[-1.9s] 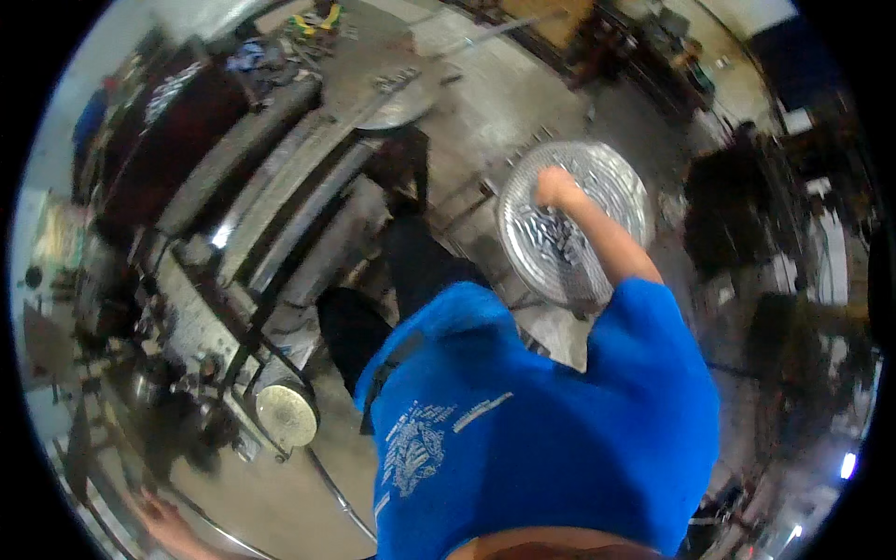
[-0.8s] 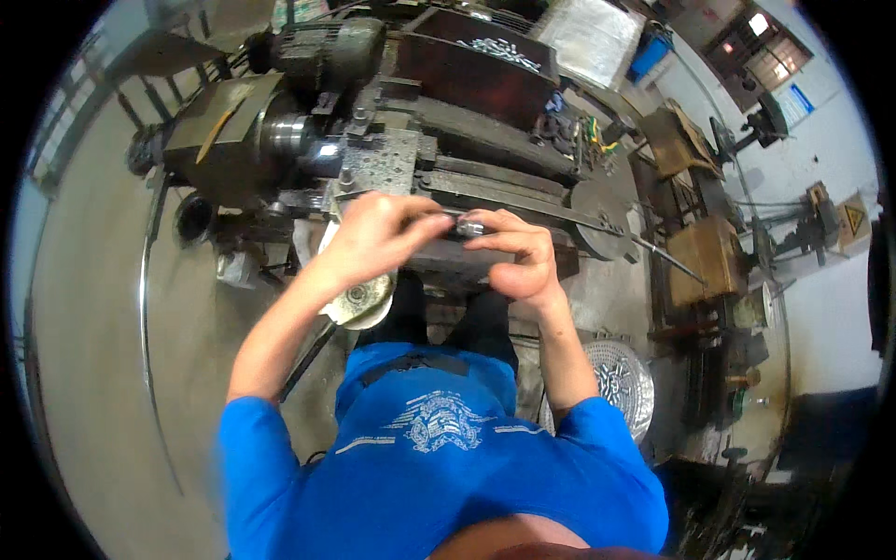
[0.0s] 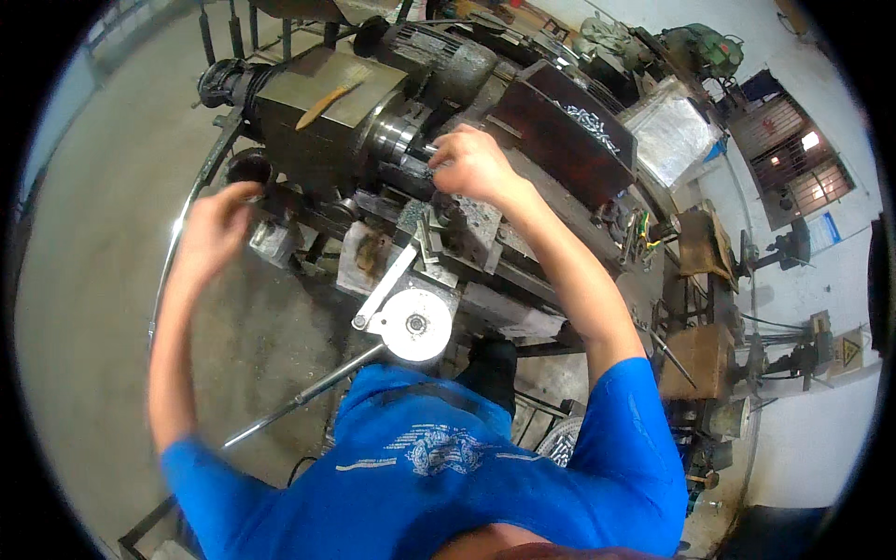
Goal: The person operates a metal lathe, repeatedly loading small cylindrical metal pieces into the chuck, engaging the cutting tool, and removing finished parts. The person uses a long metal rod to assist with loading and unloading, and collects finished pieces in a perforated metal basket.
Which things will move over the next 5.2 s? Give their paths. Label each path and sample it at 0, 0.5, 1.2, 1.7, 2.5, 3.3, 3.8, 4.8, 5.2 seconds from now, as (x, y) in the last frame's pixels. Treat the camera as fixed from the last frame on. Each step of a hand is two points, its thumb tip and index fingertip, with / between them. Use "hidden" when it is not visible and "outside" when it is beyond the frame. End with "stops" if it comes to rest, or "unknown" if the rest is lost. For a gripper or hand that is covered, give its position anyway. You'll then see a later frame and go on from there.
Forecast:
small metal cylinder: (430, 150) (407, 151) (419, 153) (427, 155) stops
long steel chuck lever: (174, 238) (174, 233) (128, 213) (156, 218) stops
feed lever with pale disc: (301, 398) (301, 398) (301, 398) (301, 398) (301, 398) (296, 388) (283, 391) (299, 394) (299, 394)
feed lever with dark disc: (672, 358) (672, 358) (672, 358) (672, 358) (672, 358) (663, 359) (632, 412) (610, 416) (611, 417)
lathe carriage with tool posts: (469, 227) (469, 227) (469, 227) (469, 227) (469, 227) (394, 207) (412, 208) (398, 206) (385, 193)
left hand: (243, 209)/(254, 188) (165, 326)/(155, 321) (89, 268)/(89, 257) (250, 247)/(246, 247) (203, 302)/(204, 296) (312, 391)/(302, 373) (298, 397)/(295, 391) (377, 342)/(378, 315) (652, 472)/(662, 468)
right hand: (444, 179)/(437, 165) (421, 172)/(414, 164) (416, 172)/(418, 168) (558, 253)/(556, 226) (566, 489)/(547, 436) (664, 368)/(669, 357) (628, 415)/(636, 414) (601, 450)/(608, 447) (584, 512)/(588, 519)

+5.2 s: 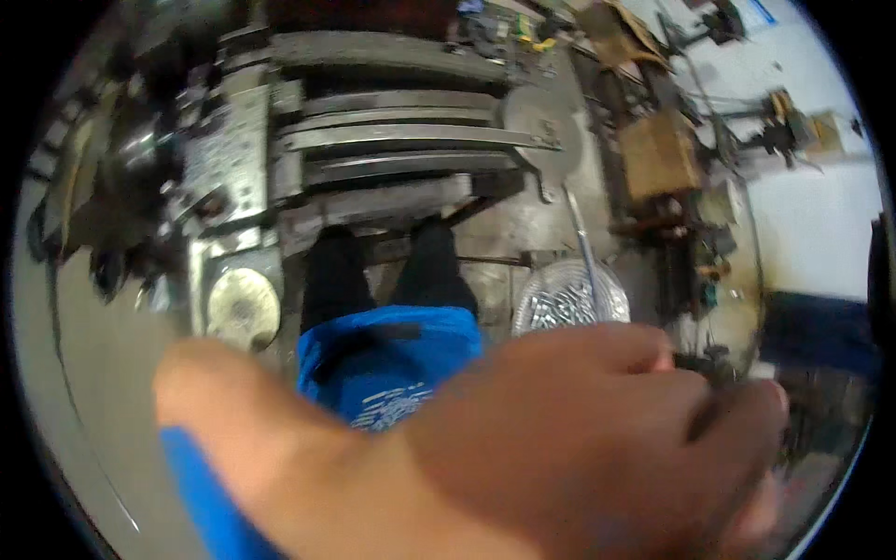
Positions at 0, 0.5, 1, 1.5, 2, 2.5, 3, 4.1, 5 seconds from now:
feed lever with pale disc: (234, 417) (234, 417) (234, 417) (236, 391) (235, 392) (236, 394) (238, 393) (235, 393) (230, 393)
feed lever with dark disc: (584, 252) (593, 273) (590, 281) (591, 282) (588, 283) (587, 285) (585, 289) (577, 292) (569, 268)
lathe carriage with tool posts: (228, 157) (222, 168) (258, 156) (256, 157) (257, 154) (259, 153) (262, 153) (258, 153) (245, 154)
left hand: (589, 448)/(611, 430) (460, 462)/(492, 434) (222, 393)/(208, 370) (255, 391)/(253, 377) stops
right hand: (594, 367)/(602, 373) (603, 355)/(611, 360) (592, 371)/(602, 377) (592, 376)/(600, 380) (586, 380)/(596, 385) (583, 384)/(594, 388) (578, 389)/(588, 391) (569, 393)/(580, 397) (551, 309)/(578, 288)

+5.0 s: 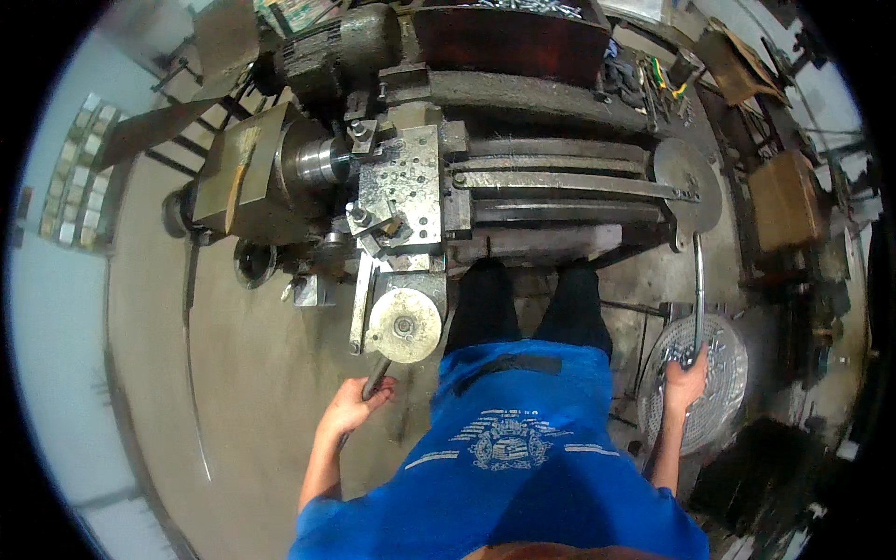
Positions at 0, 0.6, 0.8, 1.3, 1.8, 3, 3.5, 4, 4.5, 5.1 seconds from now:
small metal cylinder: (343, 158) (343, 158) (343, 158) (343, 158) (343, 158) (328, 162) (326, 164) (334, 190) (408, 238) (396, 223)
long steel chuck lever: (188, 343) (188, 343) (188, 343) (188, 343) (188, 343) (183, 345) (204, 364) (181, 387) stops
feed lever with pale disc: (365, 395) (354, 414) stops
feed lever with dark disc: (700, 322) (763, 234) (758, 240) stops
left hand: (388, 395)/(391, 385) (322, 345)/(325, 341) (291, 321)/(280, 313) (305, 281)/(301, 291) (288, 311)/(283, 310) (192, 368)/(189, 378) (242, 382)/(235, 392) (235, 352)/(215, 341) (383, 219)/(365, 186) (373, 216)/(366, 188)
right hand: (679, 362)/(707, 342) (758, 234)/(768, 227) (742, 258)/(759, 240) (674, 253)/(674, 229) (435, 173)/(404, 159) (346, 163)/(337, 166) (341, 164)/(335, 165) (383, 225)/(351, 200) (466, 288)/(423, 249) (435, 279)/(405, 239)

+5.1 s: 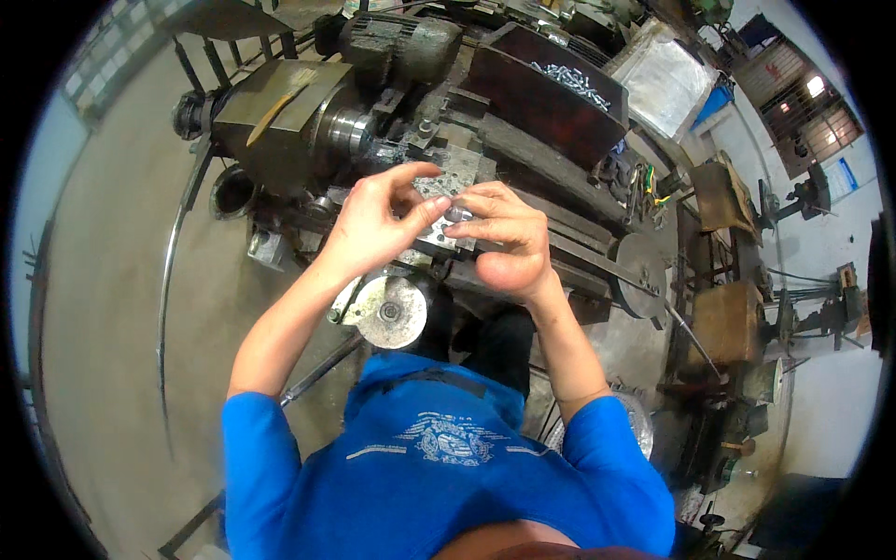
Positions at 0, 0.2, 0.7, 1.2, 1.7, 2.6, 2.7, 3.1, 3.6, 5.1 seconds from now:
small metal cylinder: (459, 213) (457, 213) (456, 214) (506, 162) hidden hidden hidden hidden hidden hidden
wooden-handled brush: (277, 108) (277, 108) (277, 108) (277, 108) (281, 102) (333, 91) (312, 74) (275, 94) (279, 110) (279, 110)
left hand: (431, 199)/(430, 174) (430, 192)/(431, 175) (439, 211)/(444, 184) (298, 192)/(296, 166) (280, 123)/(271, 105) (323, 104)/(322, 91) (290, 93)/(289, 81) (237, 116)/(233, 95) (228, 158)/(221, 140) (512, 319)/(496, 319)
right hand: (473, 270)/(455, 229) (472, 266)/(456, 227) (466, 272)/(450, 231) (512, 200)/(505, 175) (487, 235)/(480, 201) (567, 320)/(569, 293) (593, 337)/(595, 313) (621, 426)/(625, 416) (600, 416)/(605, 413) (526, 355)/(516, 333)

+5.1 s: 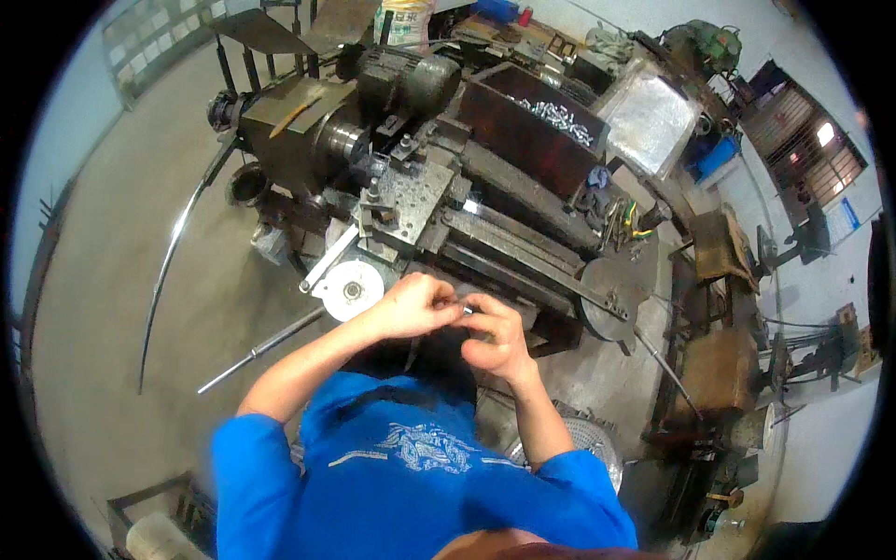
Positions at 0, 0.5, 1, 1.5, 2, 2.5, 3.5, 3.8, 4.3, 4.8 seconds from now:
small metal cylinder: (466, 309) (445, 279) (363, 198) (379, 155) (373, 163) (380, 159) (366, 151) stops
long steel chuck lever: (171, 249) (171, 249) (171, 249) (179, 238) (185, 226) (157, 213) (165, 209) stops
feed lever with dark disc: (669, 374) (669, 374) (669, 374) (669, 374) hidden hidden (670, 373) (673, 386) (653, 397) (607, 425)
lathe carriage with tool posts: (409, 199) (409, 199) (409, 199) (409, 199) (409, 199) (409, 199) (409, 199) (413, 208) (398, 200) (390, 201)
left hand: (459, 310)/(446, 311) (438, 287)/(428, 284) (304, 222)/(316, 222) (182, 278)/(177, 278) (173, 283)/(169, 280) (130, 247)/(130, 244) (249, 247)/(248, 237) (245, 297)/(247, 282) (274, 350)/(275, 328) (276, 357)/(272, 349)
right hand: (469, 345)/(461, 323) (447, 311)/(444, 294) (381, 230)/(370, 213) (383, 171)/(381, 162) (379, 171)/(375, 160) (379, 168)/(382, 161) (632, 339)/(638, 323) (659, 385)/(671, 365) (652, 395)/(659, 392) (601, 431)/(613, 431)

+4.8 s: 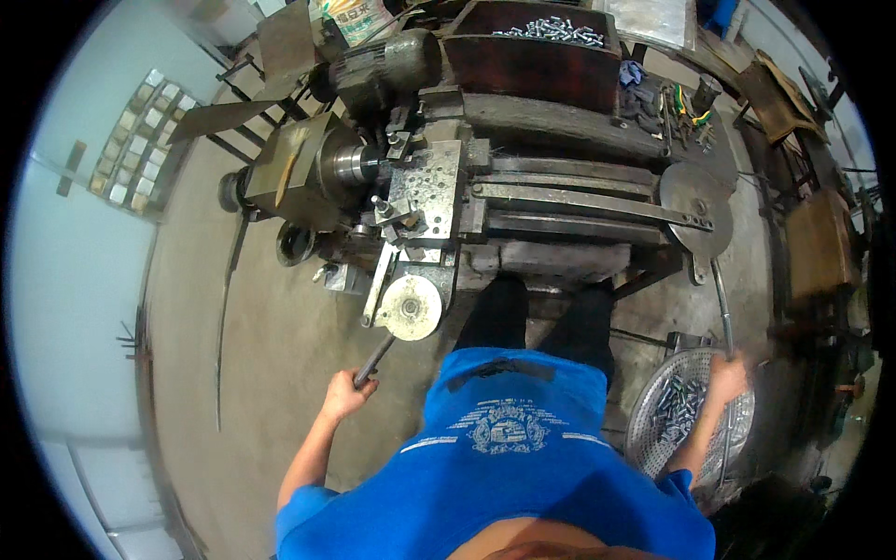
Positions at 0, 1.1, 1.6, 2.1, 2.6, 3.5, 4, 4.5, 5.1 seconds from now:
feed lever with dark disc: (728, 343) (724, 368) (729, 374) (727, 375) (724, 375) (718, 375) (716, 375) (711, 375) (702, 373)
lathe carriage with tool posts: (426, 192) (408, 195) (410, 201) (412, 200) (414, 199) (419, 198) stops
left hand: (375, 385)/(371, 377) (391, 374)/(397, 364) (392, 377)/(398, 369) (389, 372)/(396, 367) stops
right hand: (720, 358)/(733, 354) (710, 448)/(713, 454) (708, 457)/(713, 464) (701, 459)/(708, 464) (692, 463)/(701, 464) (685, 464)/(692, 470) (678, 466)/(682, 473) (668, 467)/(673, 472) (658, 465)/(664, 472)

